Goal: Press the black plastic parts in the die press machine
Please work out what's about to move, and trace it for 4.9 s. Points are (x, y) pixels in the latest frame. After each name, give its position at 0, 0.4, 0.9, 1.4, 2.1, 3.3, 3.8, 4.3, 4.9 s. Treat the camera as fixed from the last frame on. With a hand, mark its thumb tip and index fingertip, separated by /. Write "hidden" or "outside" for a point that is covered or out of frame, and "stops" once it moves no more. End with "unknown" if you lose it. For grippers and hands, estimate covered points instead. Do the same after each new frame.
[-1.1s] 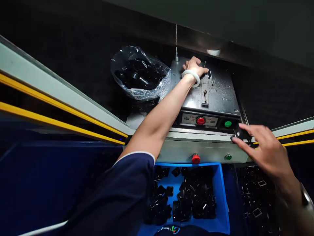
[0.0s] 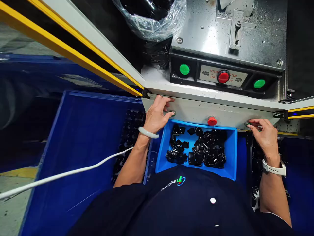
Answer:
black plastic housing: hidden hidden hidden (125, 132) (205, 108) (203, 59) (206, 70) (208, 85) outside
black plastic cover: hidden hidden hidden hidden (212, 109) (216, 62) (217, 75) (216, 88) (232, 96)
left hand: (174, 110)/(173, 101) (177, 122)/(179, 120) (179, 148)/(182, 151) (134, 133)/(132, 132) (205, 108)/(208, 104) (197, 58)/(192, 59) (201, 70)/(195, 69) (217, 86)/(210, 80) outside
right hand: (249, 123)/(248, 122) (241, 128)/(239, 124) (214, 148)/(211, 146) (214, 143)/(211, 142) (211, 112)/(213, 116) (222, 54)/(218, 52) (216, 81)/(216, 73) (213, 92)/(209, 74) (228, 103)/(233, 90)

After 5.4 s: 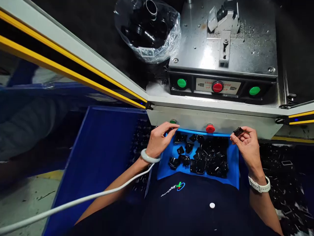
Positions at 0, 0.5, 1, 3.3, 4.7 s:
black plastic cover: (238, 132) (219, 138) (215, 139) hidden hidden
black plastic housing: hidden hidden (193, 142) outside hidden
left hand: (178, 128)/(181, 128) (187, 149)/(192, 153) (197, 134)/(197, 132) (231, 13)/outside (204, 149)/(212, 156)
right hand: (230, 135)/(240, 128) (216, 142)/(221, 134) (217, 138)/(217, 135) (269, 144)/(278, 127) (218, 156)/(216, 153)

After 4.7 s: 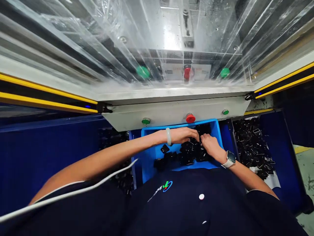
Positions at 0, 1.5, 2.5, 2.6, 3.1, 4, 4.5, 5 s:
black plastic housing: hidden (185, 115) outside outside stops
black plastic housing: hidden hidden hidden hidden hidden hidden (175, 131) (181, 127)
black plastic cover: hidden hidden hidden hidden hidden hidden (203, 131) (192, 126)
left hand: (189, 139)/(198, 144) (186, 114)/(189, 113) outside outside (146, 121)/(145, 112) (164, 138)/(165, 142) (172, 139)/(171, 128) (178, 135)/(175, 125)
right hand: (204, 142)/(201, 140) (189, 115)/(190, 115) (246, 119)/(252, 104) (241, 123)/(243, 110) (226, 111)/(225, 110) (191, 133)/(188, 132) (203, 127)/(201, 125) (194, 126)/(190, 123)

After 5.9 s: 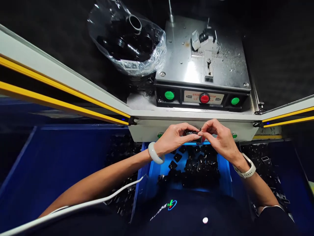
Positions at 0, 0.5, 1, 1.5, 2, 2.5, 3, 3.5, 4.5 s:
black plastic housing: (206, 35) (211, 28) hidden hidden hidden hidden hidden hidden hidden
black plastic housing: (194, 134) (194, 40) (205, 23) (205, 38) stops
black plastic housing: hidden hidden hidden hidden hidden hidden hidden (184, 172) (194, 138)
left hand: (199, 137)/(200, 132) (192, 34)/(188, 38) (205, 42)/(200, 32) (163, 135)/(164, 127) (179, 150)/(179, 148) (172, 179)/(179, 179) (169, 189)/(179, 185) (188, 168)/(190, 171) (196, 138)/(189, 137)
right hand: (201, 131)/(204, 130) (198, 22)/(214, 20) (251, 149)/(247, 135) (234, 134)/(238, 135) (208, 148)/(208, 145) (193, 152)/(186, 147) (199, 158)/(196, 154) (203, 158)/(199, 161) (200, 147)/(191, 146)

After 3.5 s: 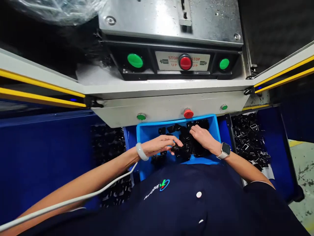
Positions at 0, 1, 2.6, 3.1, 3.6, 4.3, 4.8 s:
black plastic housing: (176, 149) (178, 113) hidden outside outside hidden hidden
left hand: (179, 145)/(182, 147) (180, 112)/(173, 113) unknown
right hand: (195, 134)/(192, 137) (187, 121)/(175, 122) (239, 122)/(236, 118) (221, 109)/(216, 107) (224, 109)/(220, 111) (224, 111)/(217, 109) (166, 161)/(157, 161)

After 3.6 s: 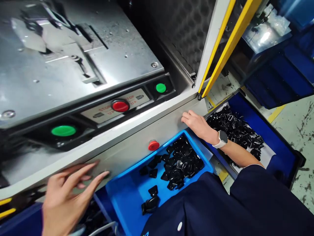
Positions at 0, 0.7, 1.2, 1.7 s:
left hand: (102, 176)/(95, 159) (93, 184)/(86, 175) outside outside
right hand: (186, 121)/(185, 124) (186, 123)/(181, 124) (159, 200)/(149, 205) (180, 180)/(175, 174)

